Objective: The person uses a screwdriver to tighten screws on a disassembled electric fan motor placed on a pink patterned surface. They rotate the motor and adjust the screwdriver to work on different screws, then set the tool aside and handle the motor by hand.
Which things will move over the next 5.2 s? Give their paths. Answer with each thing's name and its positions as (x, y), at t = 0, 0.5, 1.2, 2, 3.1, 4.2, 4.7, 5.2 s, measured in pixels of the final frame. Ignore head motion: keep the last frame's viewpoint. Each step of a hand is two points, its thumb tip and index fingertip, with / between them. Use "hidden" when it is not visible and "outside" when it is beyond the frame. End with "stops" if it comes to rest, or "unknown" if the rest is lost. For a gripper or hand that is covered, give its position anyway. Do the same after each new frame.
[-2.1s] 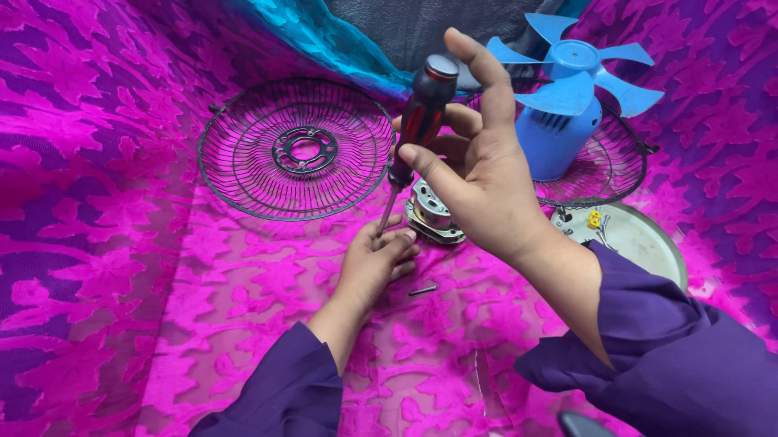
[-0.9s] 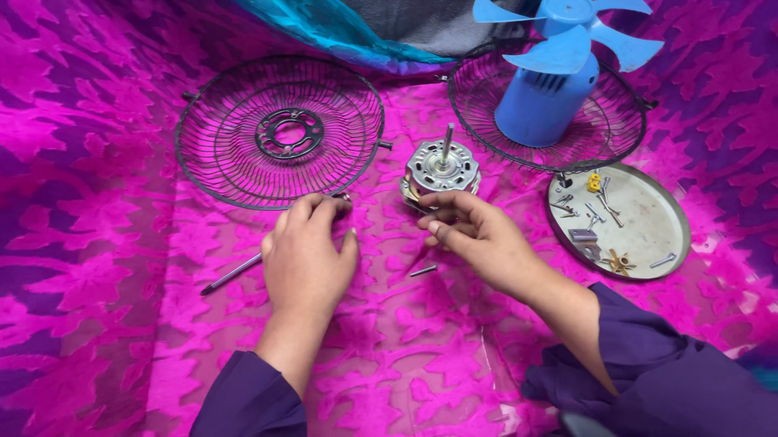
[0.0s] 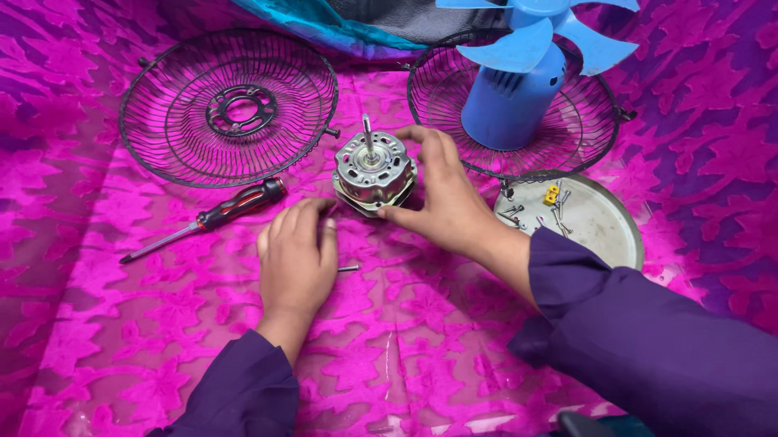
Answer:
silver fan motor: (373, 172) (382, 169) (354, 160) stops
long silver screw: (348, 268) (348, 268) (342, 264) (332, 199) hidden hidden hidden hidden
left hand: (328, 224)/(322, 200) (312, 222)/(316, 200) (324, 225)/(327, 194) (329, 233)/(329, 188) (354, 256)/(339, 205) (349, 251)/(342, 215) (332, 237)/(324, 205) (309, 188)/(321, 183)
right hand: (386, 215)/(404, 131) (361, 211)/(402, 120) (344, 261)/(345, 245) (353, 220)/(350, 207) (339, 180)/(341, 164) (329, 170)/(329, 164) (331, 185)/(329, 171) (322, 198)/(324, 187)

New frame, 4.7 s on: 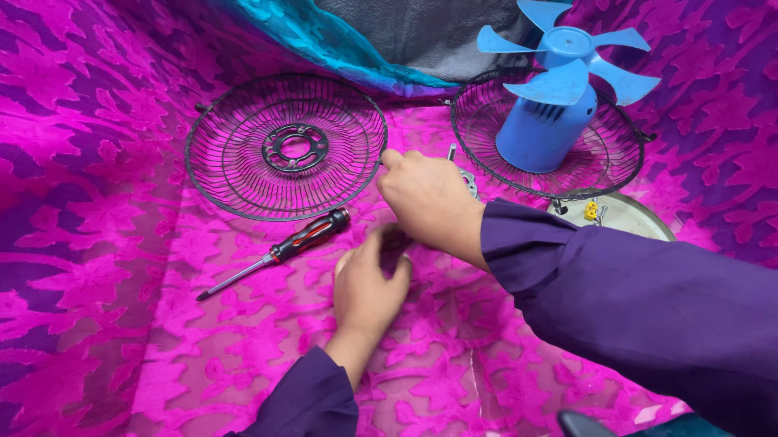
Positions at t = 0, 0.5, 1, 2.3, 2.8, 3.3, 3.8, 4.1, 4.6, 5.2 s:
silver fan motor: (463, 185) (463, 185) (463, 185) (463, 185) (463, 185) (430, 195) (432, 192) (427, 197) (420, 189) (403, 185)
left hand: (404, 258)/(394, 228) (374, 213)/(382, 208) (382, 223)/(381, 210) (388, 223)/(380, 217) (415, 240)/(398, 245) (414, 243)/(374, 184) (425, 246)/(372, 185) (417, 246)/(377, 201) (408, 239)/(372, 204) (388, 234)/(349, 187)
right hand: (403, 209)/(402, 196) (399, 221)/(400, 210) (474, 216)/(460, 198) (548, 223)/(551, 216) (549, 224)/(551, 211) (491, 212)/(475, 197) (446, 203)/(445, 217) (444, 204)/(445, 217) (430, 193)/(430, 202) (422, 185)/(421, 201)

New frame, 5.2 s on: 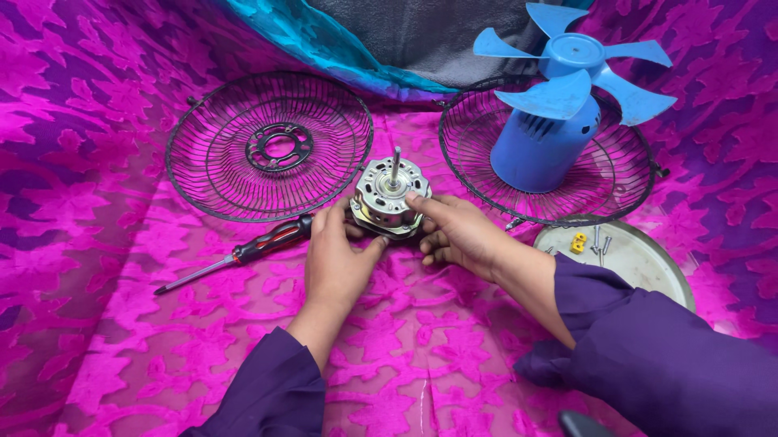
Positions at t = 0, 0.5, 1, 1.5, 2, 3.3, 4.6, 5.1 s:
red and black screwdriver: (244, 252) (244, 252) (244, 252) (223, 266) (229, 269) (303, 221) (477, 187) (477, 178)
left hand: (382, 245)/(345, 196) (420, 254)/(404, 240) (364, 251)/(356, 247) (336, 294)/(317, 266) (340, 291)/(318, 270) (347, 281)/(347, 269) (374, 235)/(374, 227) (373, 238)/(376, 238)
right hand: (418, 197)/(417, 213) (428, 249)/(423, 239) (382, 247)/(376, 232) (277, 264)/(247, 237) (278, 258)/(270, 240) (308, 181)/(310, 143) (542, 129)/(538, 124) (536, 124)/(548, 105)

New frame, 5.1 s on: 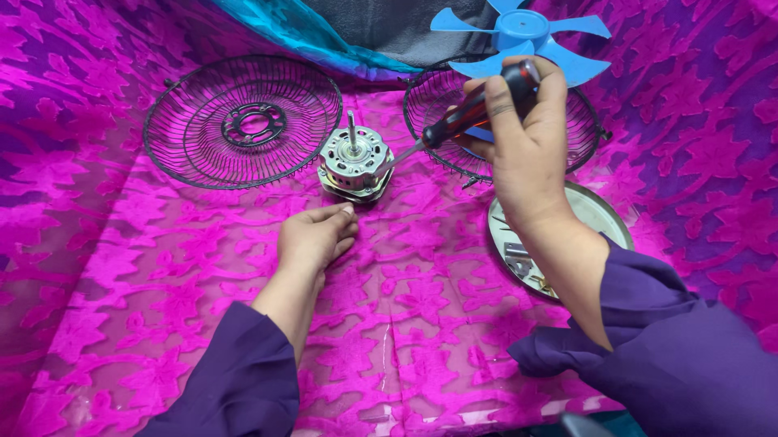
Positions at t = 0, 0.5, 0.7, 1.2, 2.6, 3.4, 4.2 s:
red and black screwdriver: (439, 132) (416, 138) (417, 135) (408, 134) (353, 126) (346, 125) (349, 116)
left hand: (348, 210)/(351, 211) (362, 210)/(366, 212) (359, 203)/(361, 205) (334, 201)/(337, 200) (335, 202)/(337, 199) (345, 209)/(346, 206) (340, 202)/(340, 201)
right hand: (496, 82)/(508, 65) (442, 99)/(458, 68) (445, 97)/(461, 65) (444, 94)/(457, 67) (346, 93)/(370, 52) (323, 80)/(349, 21) (328, 79)/(353, 20)

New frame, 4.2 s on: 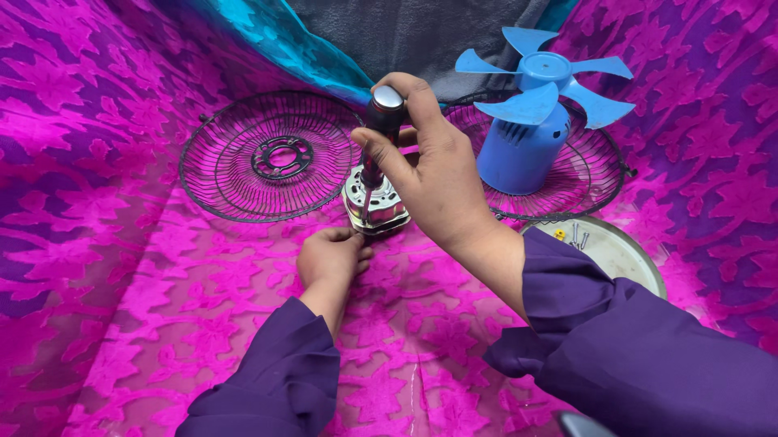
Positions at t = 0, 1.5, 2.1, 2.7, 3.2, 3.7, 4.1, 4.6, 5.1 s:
red and black screwdriver: (373, 168) (375, 170) (347, 174) (350, 169) (363, 162) (359, 165) (363, 165) (348, 170) (361, 164)
right hand: (355, 135)/(381, 84) (356, 139)/(382, 87) (335, 123)/(317, 80) (344, 124)/(341, 94) (349, 113)/(364, 76) (354, 119)/(352, 84) (356, 112)/(355, 79) (341, 132)/(321, 90) (357, 117)/(357, 81)

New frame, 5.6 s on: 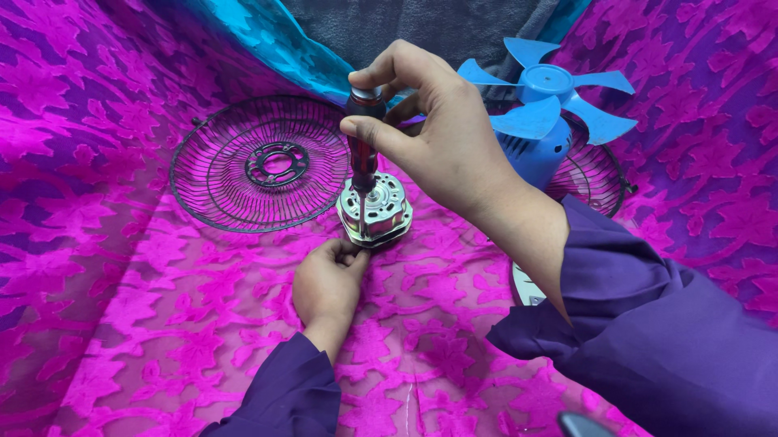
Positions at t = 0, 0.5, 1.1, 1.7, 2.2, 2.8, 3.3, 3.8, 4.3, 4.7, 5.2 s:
right hand: (344, 128)/(365, 89) (354, 117)/(344, 82) (355, 121)/(361, 87) (345, 125)/(361, 86) (352, 114)/(334, 82) (357, 115)/(340, 82) (350, 126)/(350, 82) (365, 108)/(344, 67) (352, 114)/(355, 80) (359, 111)/(342, 73) (336, 123)/(387, 71)

